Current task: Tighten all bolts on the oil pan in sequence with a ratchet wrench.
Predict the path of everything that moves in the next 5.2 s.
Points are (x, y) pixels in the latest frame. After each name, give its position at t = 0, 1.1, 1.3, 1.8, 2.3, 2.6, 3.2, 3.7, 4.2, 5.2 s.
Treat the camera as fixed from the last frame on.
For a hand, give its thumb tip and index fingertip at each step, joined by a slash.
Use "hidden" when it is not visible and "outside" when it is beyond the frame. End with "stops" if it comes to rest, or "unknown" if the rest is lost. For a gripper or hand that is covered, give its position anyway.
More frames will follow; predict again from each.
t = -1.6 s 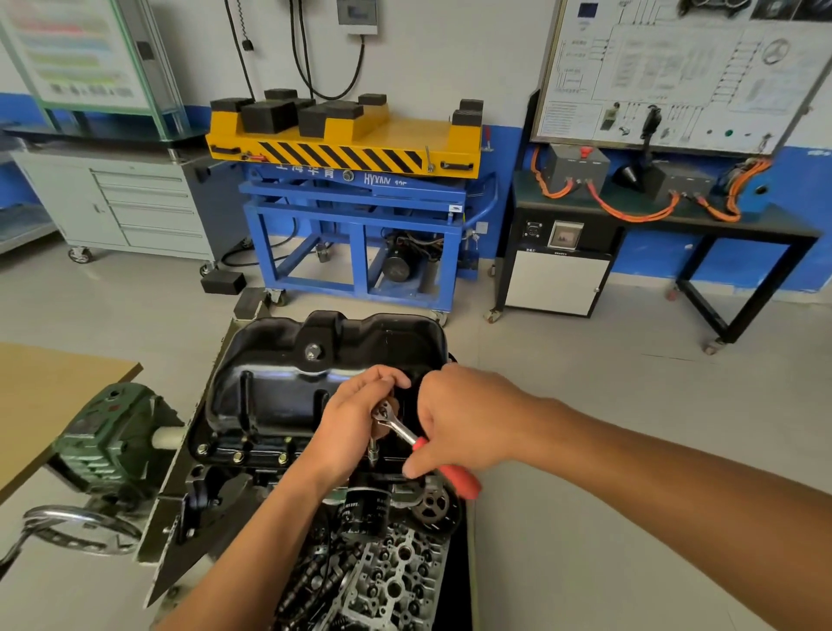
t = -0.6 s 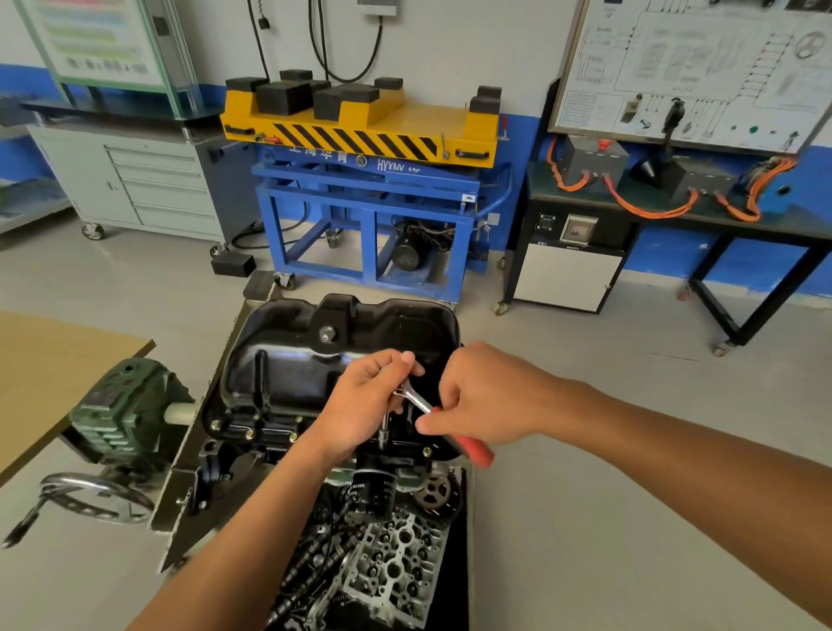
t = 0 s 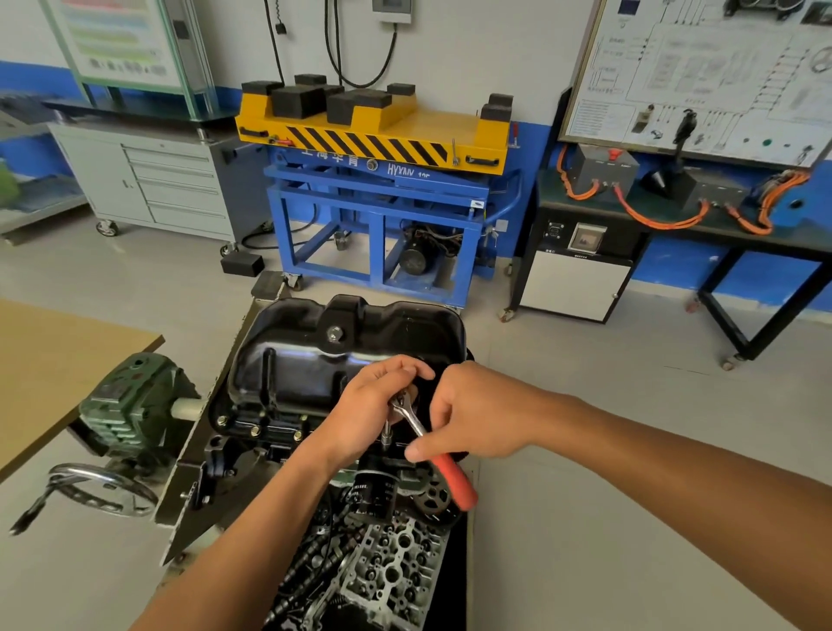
red-handled ratchet wrench: (429, 444) (424, 375) (427, 421) (402, 461) (419, 378) (387, 356) (413, 399) (400, 479) (410, 381) (406, 467)
left hand: (410, 368)/(433, 378) (400, 354)/(417, 362) (400, 356)/(418, 363) (400, 371)/(414, 376) (397, 363)/(427, 362) (401, 356)/(426, 371) (390, 356)/(410, 360) (407, 380)/(418, 386) (399, 353)/(429, 393) (409, 364)/(428, 374)
right hand: (403, 447)/(449, 451) (427, 371)/(446, 379) (409, 418)/(461, 432) (370, 464)/(428, 460) (430, 363)/(440, 375) (425, 363)/(377, 347) (399, 392)/(444, 404) (365, 465)/(413, 456) (441, 377)/(431, 384) (373, 447)/(424, 453)

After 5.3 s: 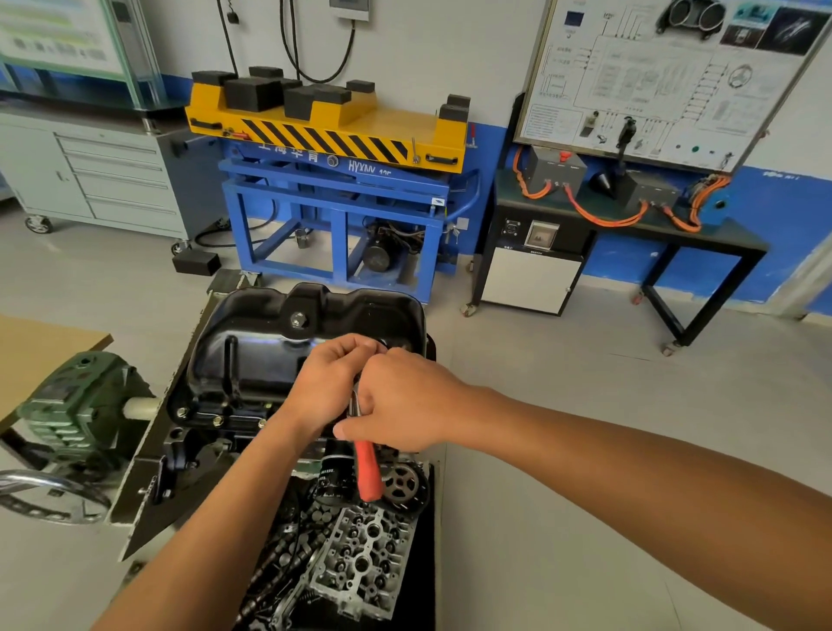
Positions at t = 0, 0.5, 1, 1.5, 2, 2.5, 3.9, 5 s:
red-handled ratchet wrench: (363, 441) (392, 386) (349, 346) (364, 348) (335, 424) (369, 423) (372, 367) (363, 349)
left hand: (372, 345)/(388, 356) (368, 334)/(390, 357) (351, 331)/(368, 313) (356, 343)/(368, 358) (355, 329)/(375, 352) (358, 345)/(378, 357) (345, 327)/(368, 352) (353, 323)/(383, 366)
right hand: (333, 422)/(385, 425) (396, 385)/(414, 382) (385, 358)/(345, 332) (359, 358)/(367, 346) (313, 406)/(364, 422) (354, 425)/(382, 417) (367, 363)/(407, 374) (387, 345)/(369, 344)

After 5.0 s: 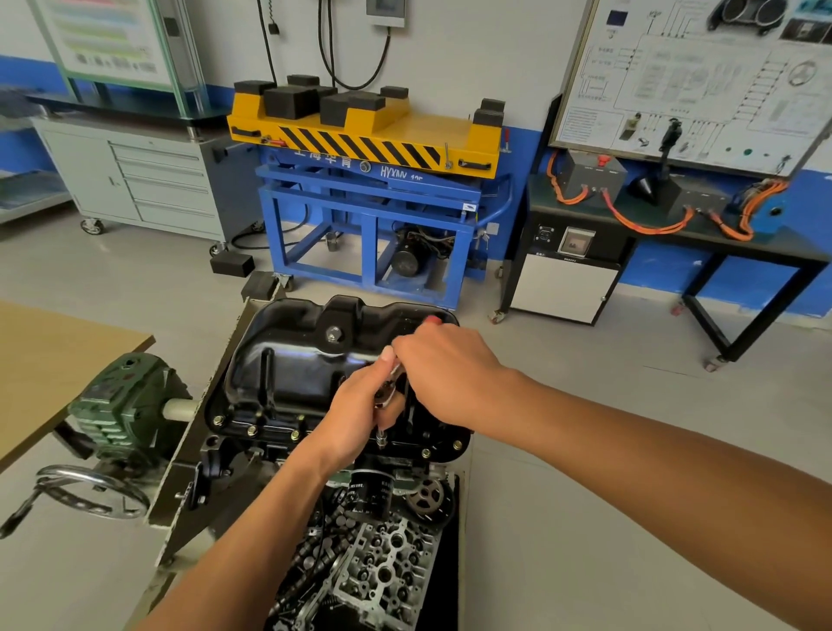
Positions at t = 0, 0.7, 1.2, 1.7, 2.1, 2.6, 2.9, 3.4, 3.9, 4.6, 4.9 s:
red-handled ratchet wrench: (399, 368) (415, 379) (362, 468) (423, 384) (385, 357) (417, 378) (400, 460) (428, 396) (393, 362) (396, 449) (426, 432)
left hand: (391, 342)/(419, 386) (387, 343)/(405, 376) (388, 362)/(400, 378) (393, 355)/(424, 376) (390, 341)/(420, 376) (381, 345)/(404, 368) (404, 354)/(418, 379) (398, 368)/(421, 387) (406, 358)/(418, 400) (392, 360)/(403, 384) (398, 374)/(418, 384)
right hand: (424, 364)/(405, 363) (409, 375)/(435, 388) (342, 444)/(381, 456) (447, 376)/(449, 381) (405, 369)/(375, 352) (417, 376)/(445, 386) (376, 430)/(424, 442) (450, 389)/(453, 395) (403, 377)/(398, 372) (382, 417)/(422, 437) (418, 423)/(447, 426)

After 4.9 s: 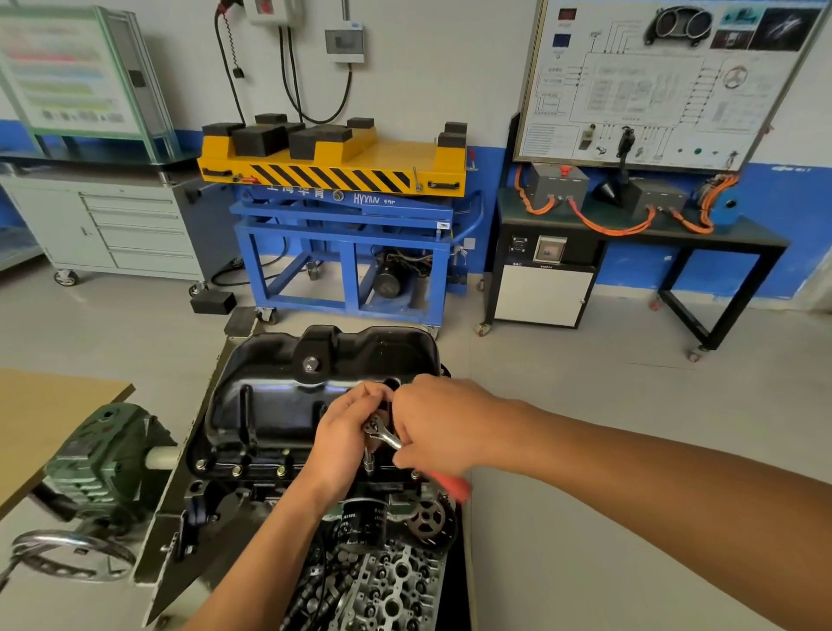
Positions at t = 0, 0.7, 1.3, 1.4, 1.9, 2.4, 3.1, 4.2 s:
red-handled ratchet wrench: (408, 453) (366, 389) (383, 478) (392, 473) (402, 408) (359, 384) (400, 418) (362, 383)
left hand: (377, 397)/(398, 405) (361, 374)/(385, 360) (374, 378)/(394, 404) (369, 378)/(388, 405) (363, 384)/(395, 393) (357, 373)/(393, 371) (362, 371)/(381, 400) (394, 410)/(388, 417)
right hand: (399, 444)/(426, 444) (397, 393)/(361, 386) (355, 458)/(402, 460) (366, 458)/(411, 455) (421, 402)/(427, 410) (395, 397)/(349, 367) (392, 417)/(425, 417) (394, 400)/(350, 365)

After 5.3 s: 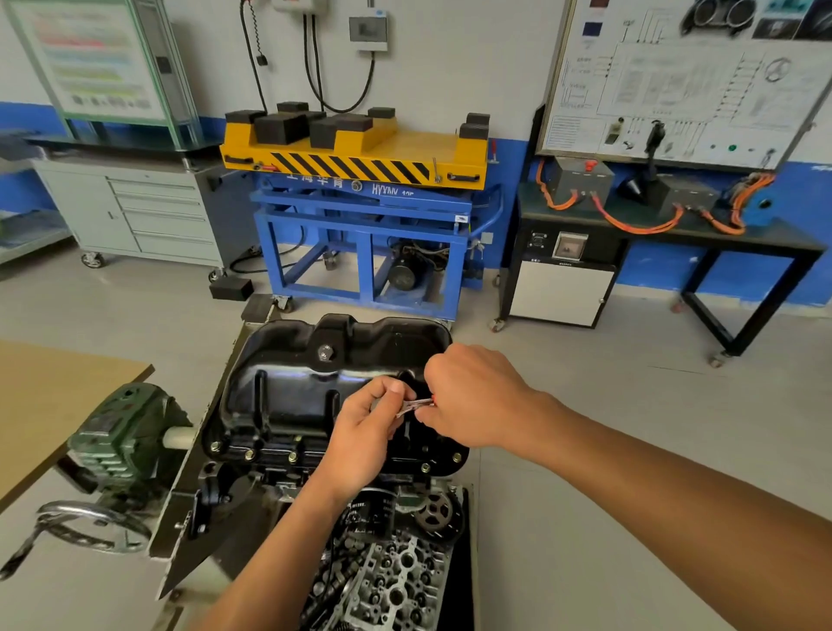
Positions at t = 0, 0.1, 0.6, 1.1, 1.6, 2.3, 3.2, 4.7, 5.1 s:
red-handled ratchet wrench: (425, 402) (426, 407) (431, 417) (412, 381) (404, 380) (399, 368) (364, 411) (355, 377) (369, 394)
left hand: (400, 382)/(416, 402) (398, 382)/(413, 404) (387, 391)/(410, 389) (406, 377)/(407, 396) (382, 372)/(388, 415) (371, 357)/(385, 378) (316, 377)/(332, 392) (356, 384)/(384, 386) (333, 364)/(350, 382)
right hand: (418, 401)/(447, 398) (407, 408)/(446, 402) (397, 418)/(446, 412) (418, 380)/(412, 372) (411, 383)/(409, 361) (402, 372)/(404, 346) (359, 415)/(370, 397) (386, 347)/(370, 323) (400, 398)/(413, 392)

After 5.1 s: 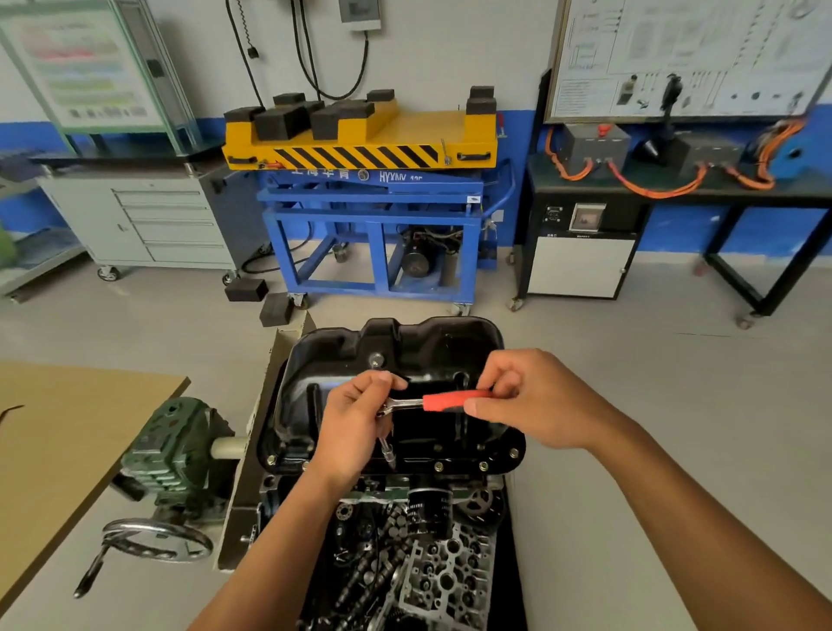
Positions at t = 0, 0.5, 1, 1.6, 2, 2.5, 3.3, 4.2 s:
red-handled ratchet wrench: (430, 402) (420, 444) (420, 383) (424, 389) (398, 484) (443, 426) (412, 379) (432, 463)
left hand: (387, 373)/(409, 391) (392, 372)/(414, 389) (398, 376)/(422, 369) (394, 373)/(411, 383) (419, 379)/(433, 391) (403, 380)/(431, 385) (395, 378)/(413, 376) (410, 383)/(427, 395)
right hand: (465, 405)/(478, 398) (436, 499)/(484, 477) (459, 359)/(450, 367) (427, 390)/(465, 385) (367, 464)/(424, 484) (437, 434)/(479, 419) (410, 380)/(432, 375) (400, 469)/(444, 448)

